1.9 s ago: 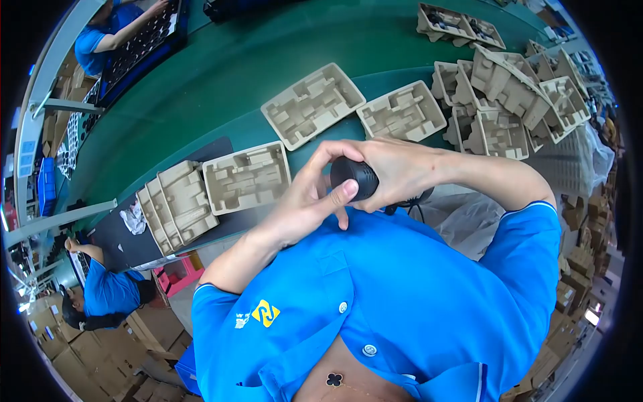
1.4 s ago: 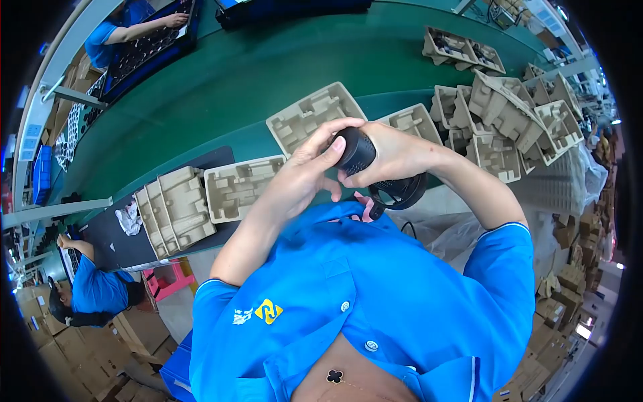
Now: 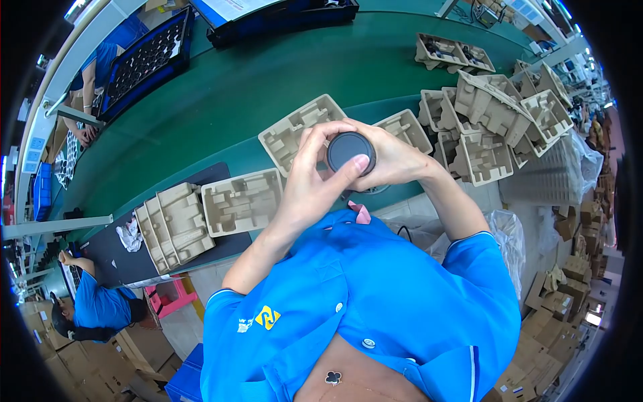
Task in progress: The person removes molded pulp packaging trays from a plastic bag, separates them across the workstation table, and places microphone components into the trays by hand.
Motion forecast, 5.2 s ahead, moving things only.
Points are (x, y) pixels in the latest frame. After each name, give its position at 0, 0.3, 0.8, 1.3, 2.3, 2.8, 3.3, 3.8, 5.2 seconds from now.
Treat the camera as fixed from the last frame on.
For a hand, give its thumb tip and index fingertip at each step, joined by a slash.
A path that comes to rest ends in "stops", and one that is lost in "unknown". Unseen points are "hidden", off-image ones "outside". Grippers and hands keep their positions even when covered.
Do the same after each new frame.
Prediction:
black cylindrical microphone: (354, 159) (360, 162) (370, 153) (375, 126) (374, 137) (376, 140) (322, 138) (307, 127) hidden
molded pulp tray: (299, 134) (299, 134) (299, 134) (299, 134) (299, 134) (299, 134) (299, 134) (305, 121) hidden
left hand: (360, 160)/(352, 130) (350, 143)/(350, 131) (318, 123)/(330, 116) (324, 149)/(372, 170) (339, 174)/(316, 138) (330, 163)/(313, 129) (263, 156)/(251, 145) (270, 139)/(265, 145) unknown
right hand: (350, 189)/(327, 141) (342, 189)/(330, 144) (344, 154)/(350, 118) (402, 75)/(380, 84) (406, 133)/(393, 97) (418, 150)/(408, 106) (345, 149)/(333, 119) (324, 125)/(318, 100) (375, 167)/(371, 164)

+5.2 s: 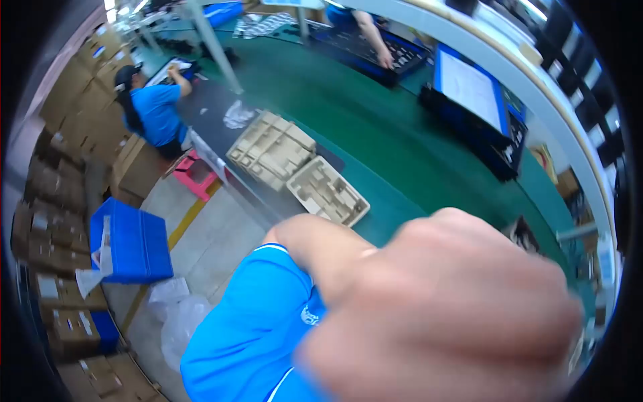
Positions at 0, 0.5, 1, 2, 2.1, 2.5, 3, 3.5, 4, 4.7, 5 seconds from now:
clear plastic water bottle: hidden hidden hidden hidden hidden hidden (460, 355) (460, 355) (460, 355) (456, 376) outside
white bottle cap: hidden hidden hidden hidden hidden hidden hidden hidden hidden (456, 379) outside
left hand: (505, 379)/(534, 370) (40, 242)/(33, 244) unknown
right hand: (417, 278)/(416, 276) (380, 296)/(382, 294) unknown

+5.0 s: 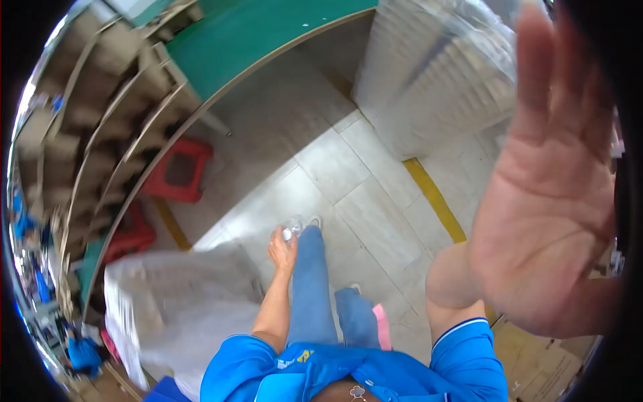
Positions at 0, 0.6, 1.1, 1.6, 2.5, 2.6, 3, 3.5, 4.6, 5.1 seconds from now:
clear plastic water bottle: (292, 228) outside outside outside (66, 349) (63, 341) (57, 329) (46, 322) hidden hidden
white bottle cap: (287, 234) outside outside outside (57, 345) (55, 337) (47, 328) hidden (43, 318) (45, 322)
left hand: (293, 233)/(285, 229) outside outside outside (55, 351)/(55, 350) (52, 344)/(50, 340) (48, 330)/(46, 325) unknown

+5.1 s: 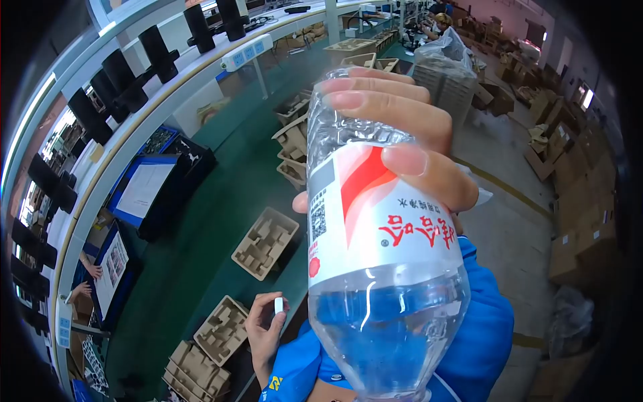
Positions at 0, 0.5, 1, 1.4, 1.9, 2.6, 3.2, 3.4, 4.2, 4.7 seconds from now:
clear plastic water bottle: (382, 231) (389, 221) (395, 211) (401, 206) (419, 212) (365, 287) (268, 332) (261, 356) (276, 374) (306, 390)
white bottle cap: (279, 306) (280, 302) (282, 299) (284, 297) (288, 299) (266, 301) (235, 337) (230, 360) (250, 360) (306, 392)
left hand: (287, 311)/(279, 295) (287, 308)/(280, 293) (288, 305)/(281, 290) (290, 302)/(283, 288) (296, 303)/(287, 289) (278, 308)/(260, 287) (250, 337)/(229, 334) (242, 367)/(226, 351) (238, 375)/(228, 367) (292, 401)/outside

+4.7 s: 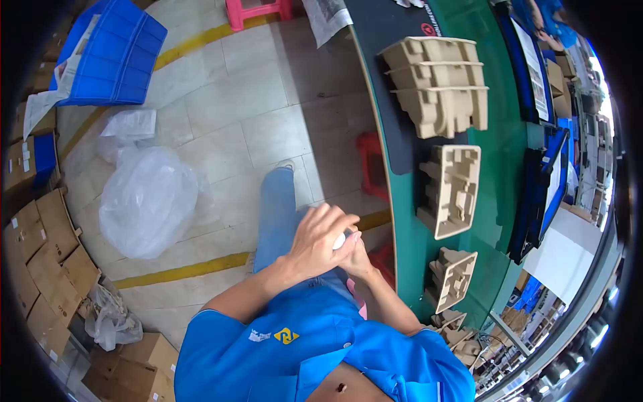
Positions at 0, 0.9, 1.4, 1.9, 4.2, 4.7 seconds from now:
left hand: (356, 240)/(361, 217) (336, 125)/(337, 120) (339, 119)/(339, 114) (319, 160)/(319, 158) unknown
right hand: (325, 255)/(335, 226) (387, 214)/(394, 198) (398, 210)/(402, 192) (393, 213)/(401, 193) unknown

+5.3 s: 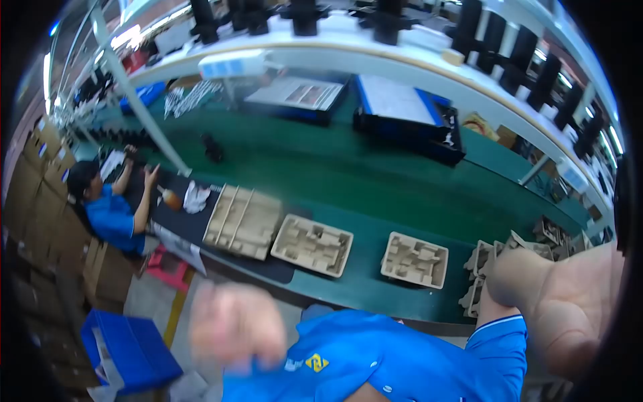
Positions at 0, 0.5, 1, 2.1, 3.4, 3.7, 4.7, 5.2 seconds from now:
molded pulp tray: (312, 245) (309, 242) (352, 233) (362, 235) stops
molded pulp tray: (257, 225) (257, 225) (264, 222) (296, 203) (339, 227) (331, 233) (453, 252) (515, 326)
molded pulp tray: (231, 219) (231, 219) (244, 215) (216, 214) (258, 225) stops
molded pulp tray: (217, 215) (217, 215) (229, 207) (192, 210) (185, 209) (199, 215) (281, 251) (417, 294)
left hand: (264, 356)/(218, 353) (222, 214)/(214, 213) (222, 211)/(223, 208) (192, 218)/(193, 217) (183, 227)/(187, 218) (198, 233)/(206, 225) (425, 258)/(430, 245) (508, 293)/(510, 283)

